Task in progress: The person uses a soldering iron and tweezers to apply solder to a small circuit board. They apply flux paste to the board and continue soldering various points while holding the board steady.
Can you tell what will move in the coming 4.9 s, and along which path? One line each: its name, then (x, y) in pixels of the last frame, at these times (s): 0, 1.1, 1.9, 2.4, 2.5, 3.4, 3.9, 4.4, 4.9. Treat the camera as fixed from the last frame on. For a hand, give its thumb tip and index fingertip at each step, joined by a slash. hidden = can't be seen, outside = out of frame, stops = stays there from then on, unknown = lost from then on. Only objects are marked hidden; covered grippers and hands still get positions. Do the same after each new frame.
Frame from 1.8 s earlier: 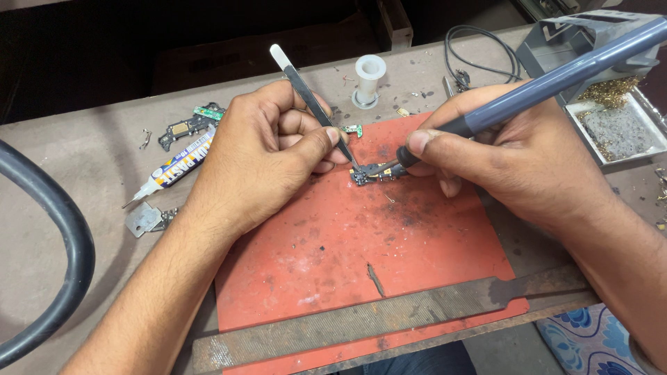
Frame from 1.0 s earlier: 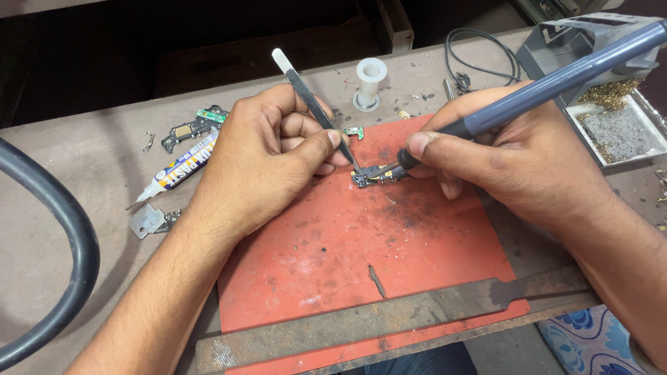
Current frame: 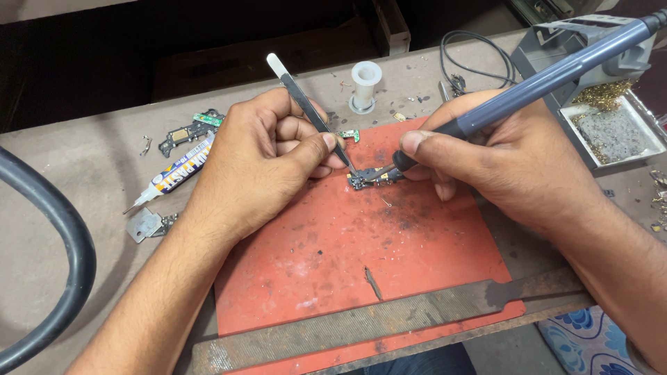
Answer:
right hand: (413, 145)/(418, 160) (413, 152)/(412, 157) (416, 152)/(411, 152) (413, 155)/(407, 153) stops

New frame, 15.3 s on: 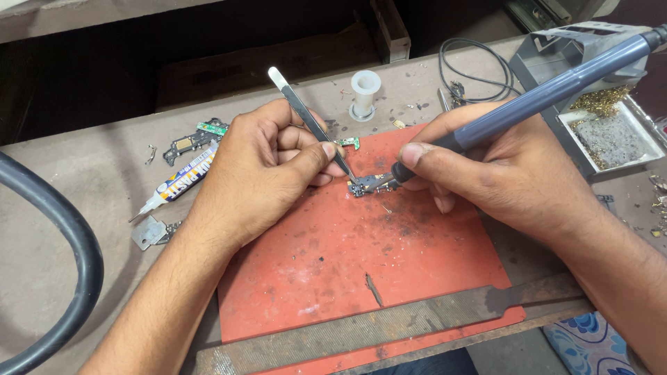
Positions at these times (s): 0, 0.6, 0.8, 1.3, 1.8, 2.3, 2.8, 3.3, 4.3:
blue soldering iron: (509, 115) (510, 114) (511, 115) (510, 114) (510, 113) (511, 113) (519, 110) (537, 105) (541, 103)
black tweezers with silver end: (310, 122) (310, 122) (311, 122) (311, 121) (311, 122) (312, 123) (310, 122) (333, 121) (340, 139)
left hand: (327, 144)/(326, 141) (326, 144)/(326, 141) (325, 144)/(327, 141) (326, 144)/(326, 141) (327, 145)/(326, 142) (328, 145)/(327, 142) (328, 144)/(325, 142) (346, 159)/(353, 136) (351, 170)/(341, 170)
right hand: (409, 155)/(407, 162) (411, 155)/(408, 162) (410, 155)/(407, 161) (411, 153)/(408, 161) (411, 153)/(408, 161) (411, 153)/(407, 159) (418, 144)/(415, 153) (453, 110)/(441, 123) (457, 106)/(437, 118)

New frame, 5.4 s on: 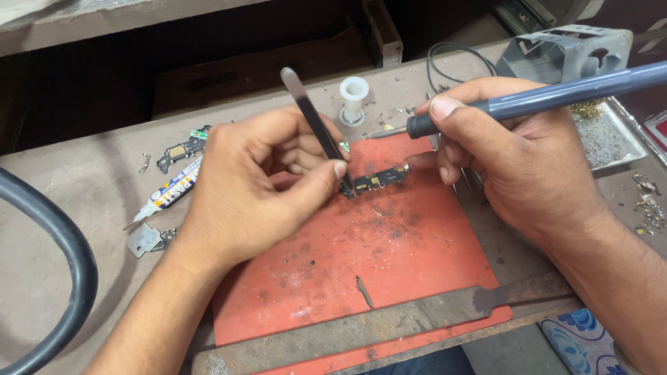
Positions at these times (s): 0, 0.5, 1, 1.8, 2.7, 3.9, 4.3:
blue soldering iron: (519, 104) (520, 105) (521, 109) (522, 110) (532, 94) (522, 115) (511, 130)
black tweezers with silver end: (319, 130) (306, 139) (305, 136) (322, 123) (324, 171) (284, 86) (300, 123)
small dark circuit board: (375, 180) (366, 190) (365, 185) (367, 199) (378, 196) (357, 178) (357, 178)
left hand: (335, 167)/(339, 150) (320, 153)/(320, 156) (313, 148)/(317, 148) (336, 156)/(341, 130) (339, 201)/(323, 206) (300, 116)/(312, 94) (329, 142)/(319, 130)
right hand: (444, 108)/(423, 120) (443, 106)/(424, 118) (442, 113)/(422, 122) (453, 100)/(426, 99) (488, 70)/(452, 72) (447, 115)/(437, 91) (423, 145)/(412, 132)

